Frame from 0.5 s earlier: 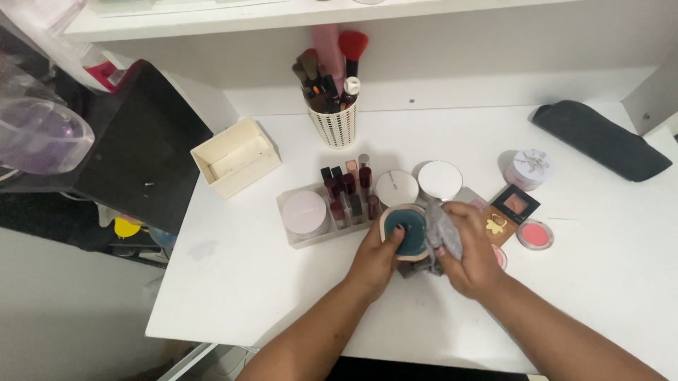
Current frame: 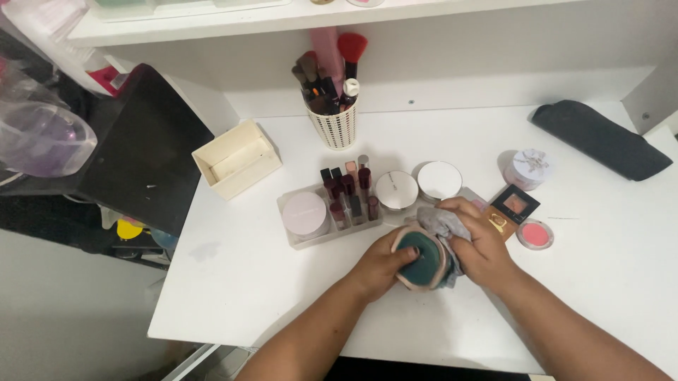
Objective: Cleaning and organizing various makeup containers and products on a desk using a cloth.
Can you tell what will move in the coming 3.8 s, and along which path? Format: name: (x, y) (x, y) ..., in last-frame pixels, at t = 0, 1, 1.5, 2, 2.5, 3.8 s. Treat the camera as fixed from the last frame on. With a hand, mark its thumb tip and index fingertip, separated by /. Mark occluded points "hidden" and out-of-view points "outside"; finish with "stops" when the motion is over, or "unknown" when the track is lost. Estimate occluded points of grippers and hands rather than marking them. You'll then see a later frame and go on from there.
teal compact with rose-gold rim: (421, 258) (412, 241) (409, 240) (404, 239) (411, 241) (379, 255)
gray cloth: (447, 235) (446, 248) (433, 245) (441, 248) (434, 237) (425, 296)
left hand: (416, 251)/(423, 231) (408, 245)/(394, 204) (416, 259)/(413, 225) (410, 251)/(381, 213) (408, 251)/(396, 215) (343, 205)/(383, 212)
right hand: (452, 239)/(437, 219) (435, 255)/(436, 224) (435, 259)/(433, 238) (430, 247)/(427, 223) (433, 248)/(432, 224) (393, 285)/(369, 220)

